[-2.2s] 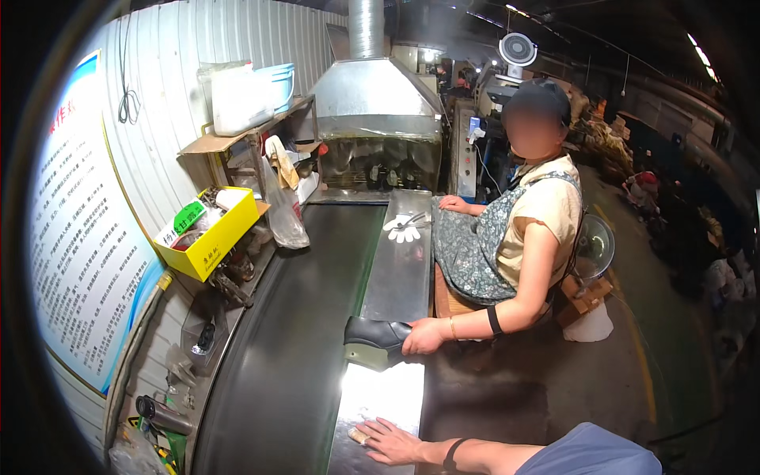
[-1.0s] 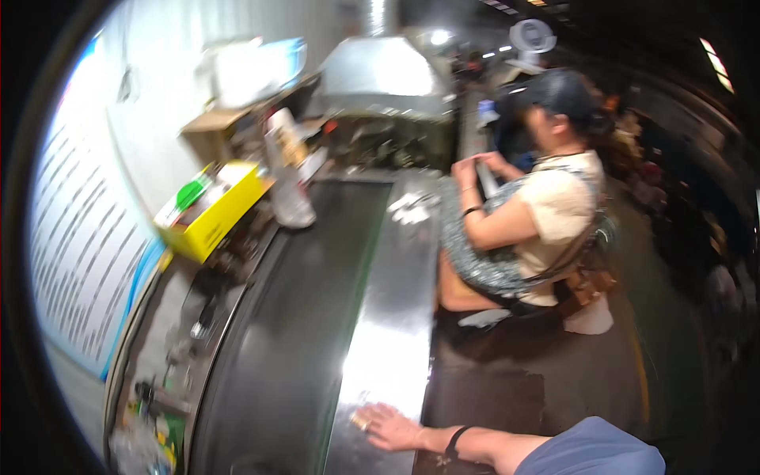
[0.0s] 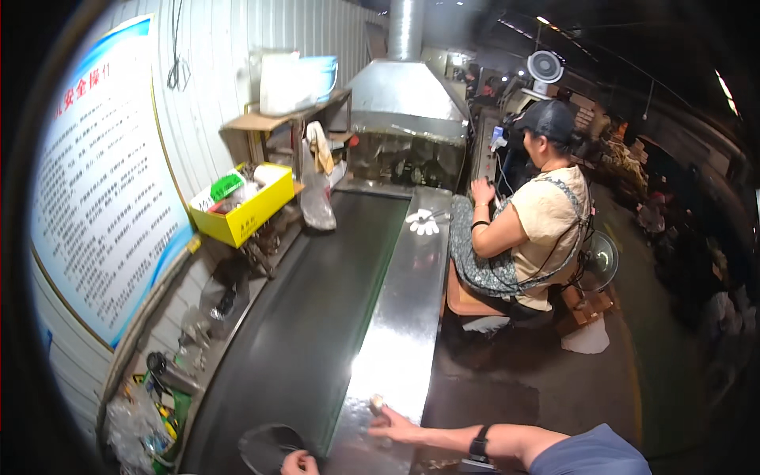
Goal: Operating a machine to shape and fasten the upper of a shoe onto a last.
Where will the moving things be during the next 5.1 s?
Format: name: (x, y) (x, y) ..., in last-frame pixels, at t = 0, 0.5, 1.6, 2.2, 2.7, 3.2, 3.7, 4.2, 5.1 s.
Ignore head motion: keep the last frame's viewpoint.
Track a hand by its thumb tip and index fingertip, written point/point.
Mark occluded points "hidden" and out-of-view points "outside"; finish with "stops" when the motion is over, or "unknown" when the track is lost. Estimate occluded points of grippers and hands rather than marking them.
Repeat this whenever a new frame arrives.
black leather shoe upper: (271, 449) (339, 441) (358, 421) (382, 448) outside (353, 474) (364, 471) outside hidden
green shoe last: hidden hidden (323, 466) (320, 468) outside (382, 471) outside outside hidden
left hand: (311, 456)/(306, 451) outside outside outside/(322, 461) (298, 471)/(297, 470) outside (335, 468)/outside outside unknown
right hand: (369, 430)/(375, 412) (379, 456)/(377, 444) (400, 433)/(391, 417) (420, 442)/(409, 434) outside/(386, 471) outside/(401, 472) outside/(400, 471) outside unknown

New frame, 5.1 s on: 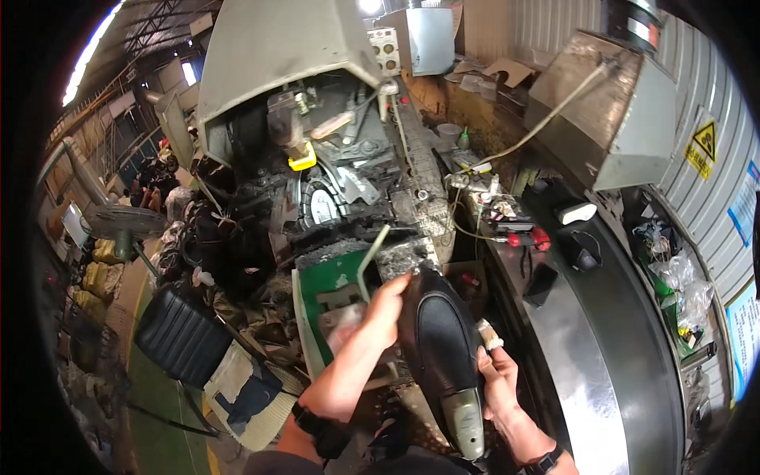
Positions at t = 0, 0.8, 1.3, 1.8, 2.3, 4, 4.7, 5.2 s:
black leather shoe upper: (437, 332) (312, 215) (319, 205) (321, 210) (322, 215) stops
green shoe last: (463, 418) (334, 278) (334, 257) (330, 258) (328, 257) (319, 240) stops
left hand: (406, 274)/(422, 278) (293, 218)/(304, 216) (312, 242)/(325, 244) (315, 250)/(326, 252) (318, 251)/(323, 259) (292, 312)/(280, 302) (352, 255)/(315, 232) (344, 261)/(312, 233)
right hand: (478, 354)/(474, 346) (358, 245)/(359, 240) (359, 233)/(364, 229) (358, 233)/(363, 229) (358, 232)/(365, 228) (409, 275)/(417, 274) (390, 270)/(399, 263) (391, 269)/(398, 264)

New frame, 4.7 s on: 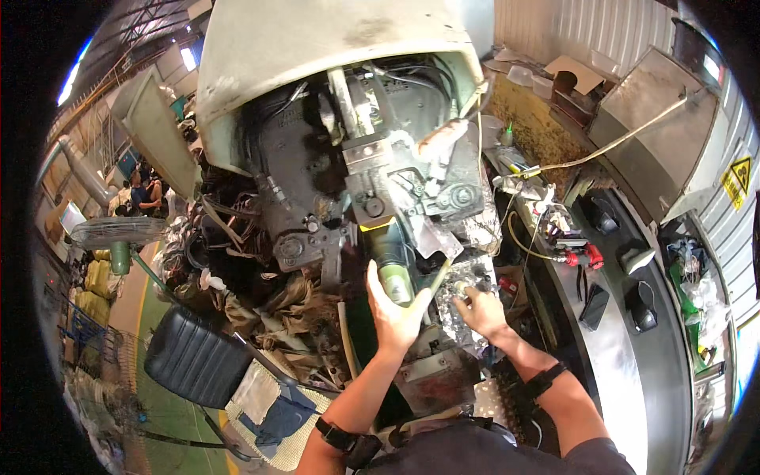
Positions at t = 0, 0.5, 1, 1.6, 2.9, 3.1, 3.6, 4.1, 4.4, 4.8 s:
black leather shoe upper: (386, 243) (386, 243) (386, 243) (386, 243) (386, 243) (386, 243) (381, 286) (507, 406) (578, 408) outside
green shoe last: (397, 283) (397, 283) (397, 283) (397, 283) (397, 283) (397, 283) (409, 280) (567, 433) (600, 435) outside
left hand: (425, 294)/(373, 263) (411, 298)/(368, 263) (414, 297)/(372, 264) (430, 284)/(382, 256) (350, 333)/(349, 324) (346, 339)/(345, 331) (350, 297)/(345, 282) (470, 389)/(514, 328) (594, 374)/(598, 349) (591, 384)/(593, 374)
right hand: (456, 300)/(464, 290) (456, 297)/(461, 290) (462, 294)/(466, 292) (473, 286)/(474, 278) (388, 310)/(418, 273) (393, 307)/(419, 272) (402, 308)/(419, 278) (552, 460)/(543, 411) (582, 450)/(575, 434) outside

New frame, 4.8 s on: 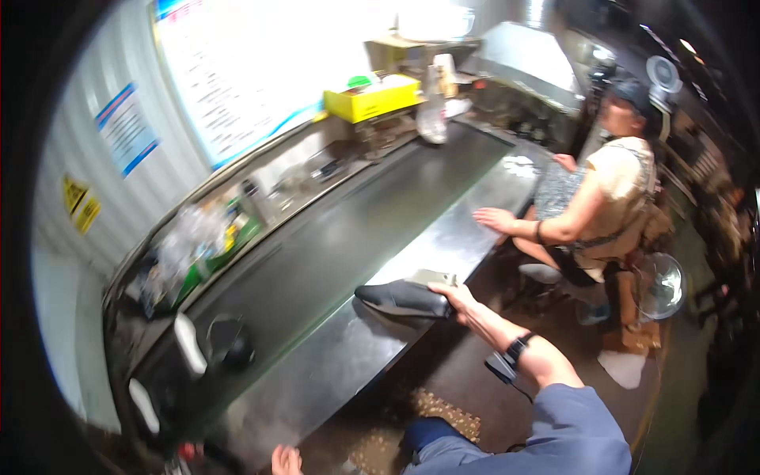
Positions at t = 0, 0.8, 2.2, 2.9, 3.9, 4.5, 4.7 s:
black leather shoe upper: (401, 299) (433, 259) (433, 259) hidden hidden hidden hidden
green shoe last: (432, 279) (453, 240) (453, 240) hidden hidden hidden hidden
black leather shoe upper: (229, 342) (233, 332) (344, 332) (327, 327) (304, 368) (305, 369) (300, 373)
green shoe last: (189, 344) (189, 344) (281, 356) (279, 351) (341, 385) stops
left hand: (291, 451)/(282, 443) (272, 343)/(263, 337) (305, 391)/(305, 375) (322, 340)/(313, 328) (276, 347)/(280, 347) stops
right hand: (431, 286)/(432, 283) (339, 377)/(347, 358) (384, 339)/(374, 337) (391, 333)/(376, 331) (352, 414)/(336, 396) (352, 410)/(331, 389) (350, 411)/(332, 398)

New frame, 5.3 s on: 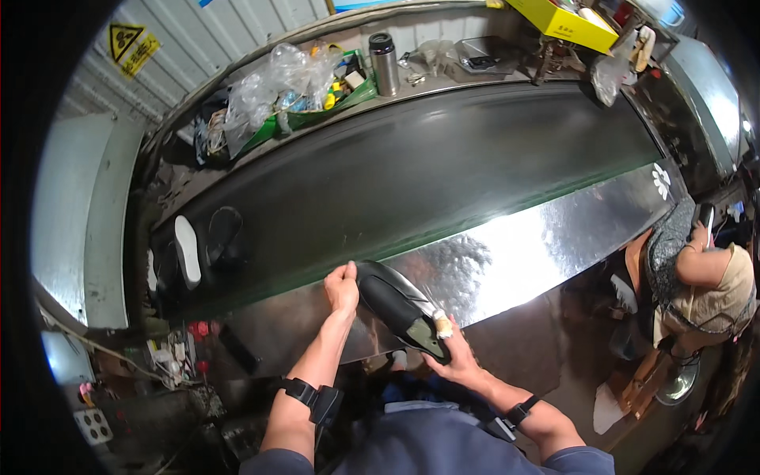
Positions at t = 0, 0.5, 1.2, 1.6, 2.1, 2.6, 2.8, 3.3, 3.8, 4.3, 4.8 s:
black leather shoe upper: (386, 299) (406, 312) (281, 474) outside outside outside outside outside outside stops
green shoe last: (424, 337) (438, 349) outside outside outside outside outside outside outside outside outside
left hand: (352, 264)/(353, 267) (385, 276)/(365, 279) (232, 464)/(237, 460) outside outside outside outside outside outside outside outside
right hand: (424, 356)/(434, 321) (441, 370)/(441, 328) (283, 464)/(270, 446) outside outside outside outside outside outside outside outside

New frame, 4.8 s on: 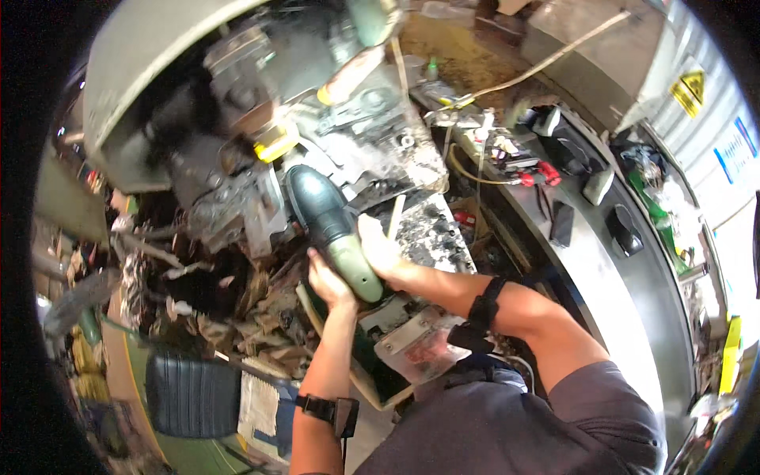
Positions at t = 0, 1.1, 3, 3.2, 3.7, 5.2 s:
black leather shoe upper: (625, 229) (625, 229) (634, 351) (634, 355) (594, 322) (581, 313)
green shoe last: (597, 186) (597, 186) (635, 305) (623, 315) (602, 348) (596, 351)
left hand: (307, 252)/(325, 244) (606, 309)/(613, 292) (608, 339)/(615, 345) (596, 363)/(603, 366) (620, 294)/(617, 298) (614, 293)/(607, 282)
right hand: (358, 221)/(353, 225) (579, 329)/(593, 314) (632, 384)/(628, 380) (636, 385)/(633, 379) (589, 366)/(601, 351) (614, 355)/(617, 346)

